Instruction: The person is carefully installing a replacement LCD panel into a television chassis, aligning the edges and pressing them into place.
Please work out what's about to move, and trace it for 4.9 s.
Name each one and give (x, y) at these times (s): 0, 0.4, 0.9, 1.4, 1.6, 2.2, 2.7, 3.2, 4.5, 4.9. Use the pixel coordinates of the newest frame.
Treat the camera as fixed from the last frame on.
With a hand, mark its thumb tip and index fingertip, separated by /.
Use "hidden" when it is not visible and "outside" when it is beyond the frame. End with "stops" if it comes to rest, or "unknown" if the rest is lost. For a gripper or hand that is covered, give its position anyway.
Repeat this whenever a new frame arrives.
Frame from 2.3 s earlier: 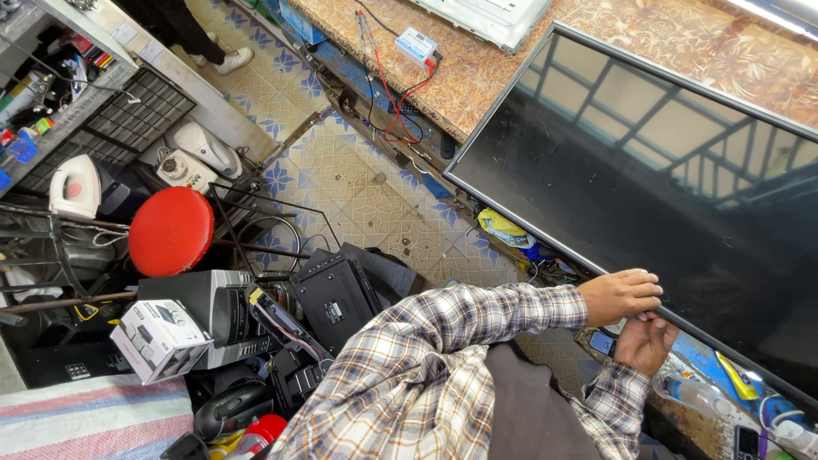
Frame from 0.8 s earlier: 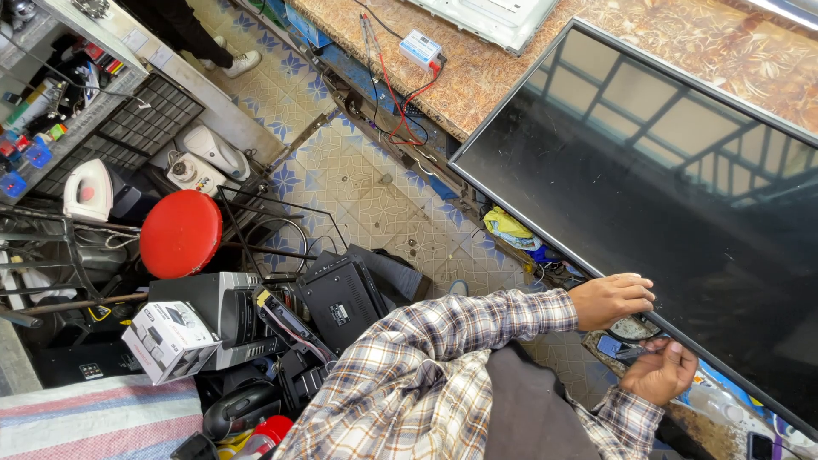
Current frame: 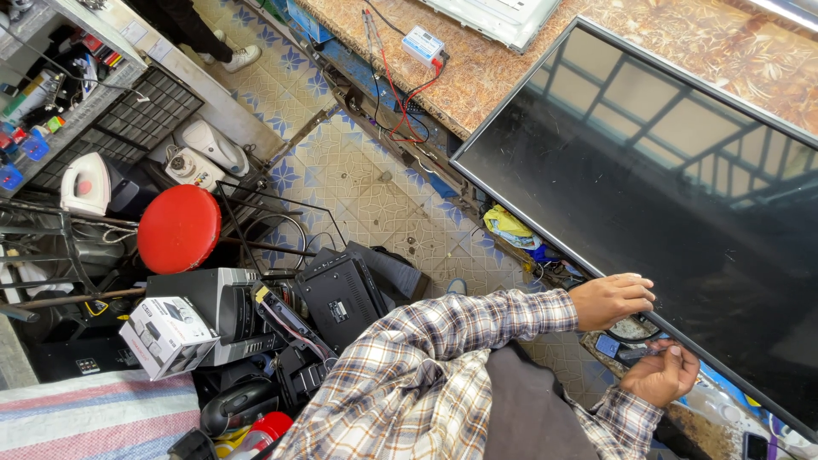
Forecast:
black flat-screen television: (690, 207) (687, 206) (686, 209) (687, 210) (688, 213) (687, 213) (688, 211) (689, 212) (692, 185) (665, 185)
small clear-handled screwdriver: (642, 350) (641, 351) (640, 349) (650, 352) (643, 346) (642, 350) (639, 370) (649, 368) (653, 394) (613, 364)
left hand: (637, 311)/(649, 309) (638, 311)/(650, 309) (638, 310)/(651, 309) (636, 309)/(650, 308) (636, 311)/(650, 309) (635, 313)/(649, 311) (636, 312)/(650, 311) (607, 284)/(629, 285) (592, 244)/(608, 237) (605, 283)/(615, 275)
right hand: (675, 347)/(679, 345) (675, 347)/(680, 346) (676, 348)/(676, 351) (679, 347)/(702, 342) (678, 347)/(694, 345) (677, 350)/(697, 347) (683, 353)/(683, 359) (695, 366)/(702, 367) (709, 393)/(702, 396) (657, 346)/(654, 341)

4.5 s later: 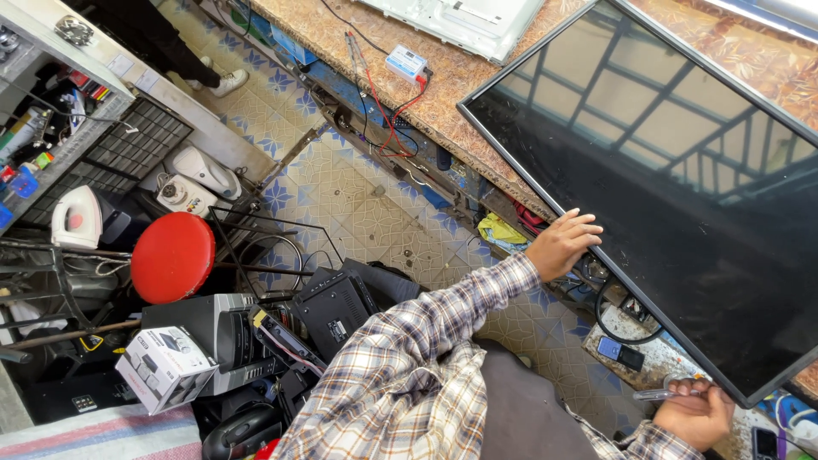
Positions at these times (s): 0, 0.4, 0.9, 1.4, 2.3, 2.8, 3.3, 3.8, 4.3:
black flat-screen television: (677, 185) (655, 185) stops
small clear-handled screwdriver: (657, 394) (615, 366) (579, 347) (563, 344) (561, 324) (561, 318) stops
left hand: (585, 248)/(600, 240) (600, 286)/(610, 278) (554, 318)/(559, 318) (564, 321)/(566, 316) (557, 297)/(551, 299) stops
right hand: (711, 390)/(705, 394) (657, 345)/(653, 341) (612, 309)/(600, 314) (561, 305)/(556, 306) (561, 296)/(555, 294) (562, 295)/(551, 299) stops

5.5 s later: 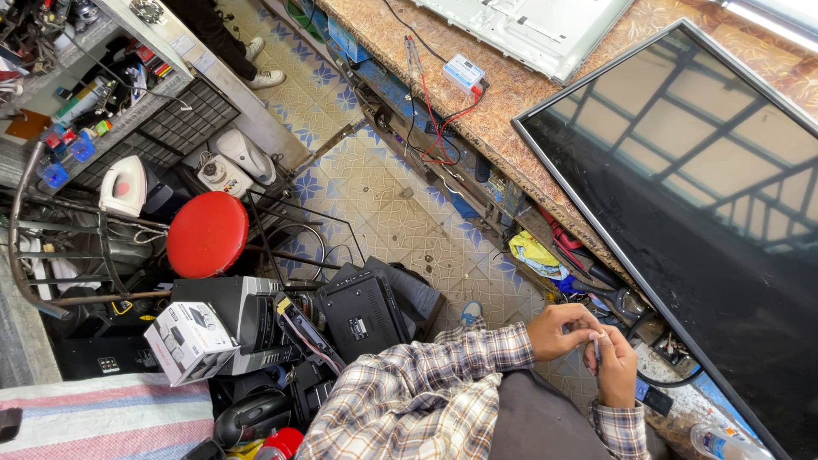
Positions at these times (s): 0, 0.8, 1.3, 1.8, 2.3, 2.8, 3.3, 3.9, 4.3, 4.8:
black flat-screen television: (708, 226) (708, 226) (765, 226) (748, 229) (756, 227) (757, 230) (766, 234) (766, 232) (776, 236) (737, 228)
small clear-handled screwdriver: (597, 351) (618, 371) (660, 428) (690, 424) (703, 415) (707, 415) (712, 416) hidden hidden hidden
left hand: (595, 331)/(598, 332) (626, 338)/(622, 342) (728, 408)/(749, 406) (736, 401)/(756, 400) (729, 383)/(751, 391) (731, 385)/(751, 392) (731, 389)/(751, 394) (718, 382)/(743, 390) (684, 331)/(699, 328) (657, 308)/(677, 314)
right hand: (600, 331)/(587, 332) (622, 349)/(617, 345) (699, 423)/(697, 416) (717, 418)/(726, 413) (725, 407)/(733, 399) (731, 398)/(736, 393) (733, 405)/(733, 401) (710, 403)/(712, 399) outside (812, 445)/outside

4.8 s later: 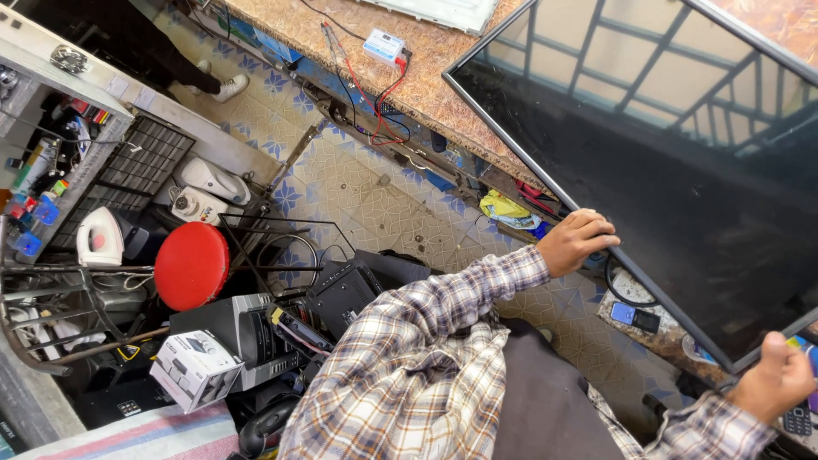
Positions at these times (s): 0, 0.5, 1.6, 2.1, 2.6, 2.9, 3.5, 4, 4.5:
black flat-screen television: (665, 141) (673, 156) (680, 115) (664, 130) (664, 125) (673, 123) (688, 140) (677, 197) (662, 205)
small clear-handled screwdriver: hidden (646, 380) (576, 344) (579, 348) (582, 353) (579, 349) (572, 342) (573, 332) hidden
left hand: (600, 238)/(618, 240) (570, 229)/(585, 229) (616, 218)/(644, 201) (570, 439)/(591, 423) (441, 452)/(448, 427) (558, 338)/(539, 315) (580, 312)/(598, 300) (588, 313)/(604, 304) (585, 313)/(596, 307)
right hand: (775, 333)/(766, 363) (700, 352)/(684, 365) (608, 302)/(605, 326) (611, 305)/(597, 330) (607, 305)/(603, 336) (604, 314)/(601, 334) (605, 325)/(596, 318) (592, 314)/(597, 311) (579, 314)/(583, 309)

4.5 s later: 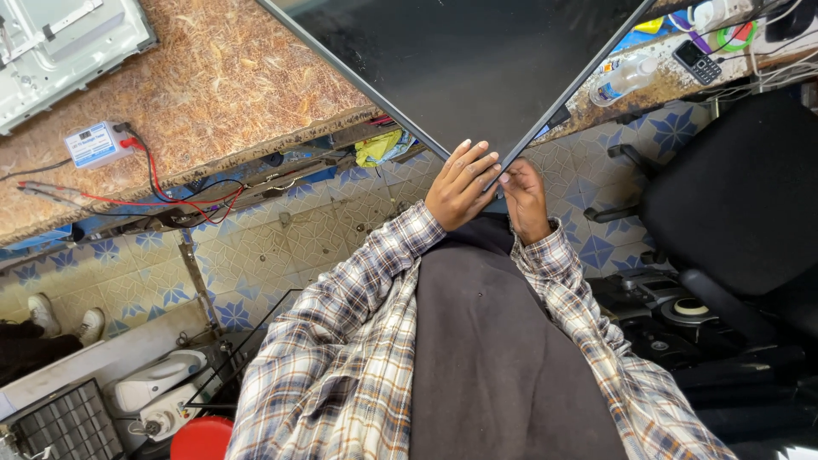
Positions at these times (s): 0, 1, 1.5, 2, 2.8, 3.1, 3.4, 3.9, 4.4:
black flat-screen television: (454, 28) (453, 32) (457, 23) outside outside outside outside outside outside
left hand: (501, 181)/(502, 168) (503, 179)/(505, 165) (511, 184)/(513, 164) (496, 197)/(500, 173) (517, 164)/(520, 146) (519, 166)/(519, 145) (519, 165)/(521, 145) (514, 168)/(515, 148) (509, 173)/(513, 149)
right hand: (503, 176)/(502, 169) (499, 176)/(502, 170) (506, 174)/(516, 173) (510, 182)/(513, 177) (525, 159)/(524, 154) (510, 167)/(512, 159) (523, 155)/(517, 132) (517, 158)/(517, 135) (520, 168)/(524, 158)

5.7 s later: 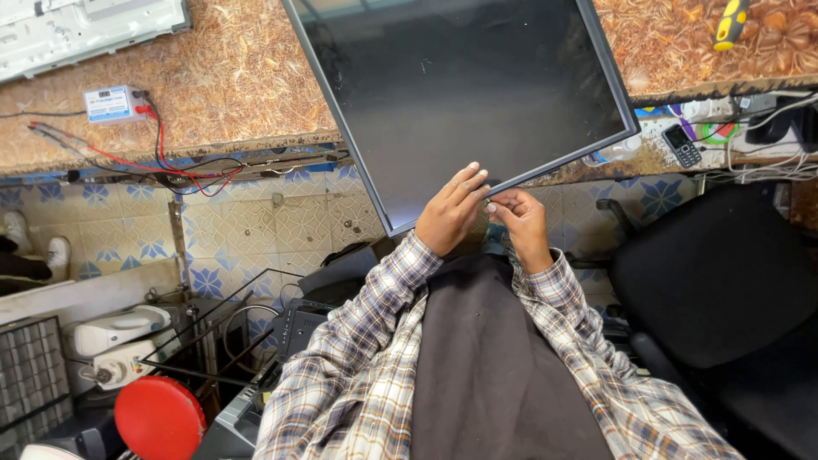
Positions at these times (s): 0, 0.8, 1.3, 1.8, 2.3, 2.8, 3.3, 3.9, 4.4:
black flat-screen television: (441, 57) (443, 61) (444, 59) (436, 64) (433, 60) (432, 57) (427, 62) stops
left hand: (480, 200)/(490, 186) (492, 195)/(500, 183) (492, 196)/(500, 184) (475, 204)/(486, 191) (535, 189)/(550, 174) (543, 187)/(553, 171) (530, 196)/(538, 183) (548, 195)/(558, 181) (550, 195)/(558, 182)
right hand: (488, 204)/(492, 197) (497, 196)/(499, 190) (497, 197)/(508, 179) (482, 203)/(488, 197) (533, 188)/(535, 185) (539, 185)/(553, 181) (527, 197)/(535, 196) (546, 198)/(549, 190) (540, 191)/(544, 176)

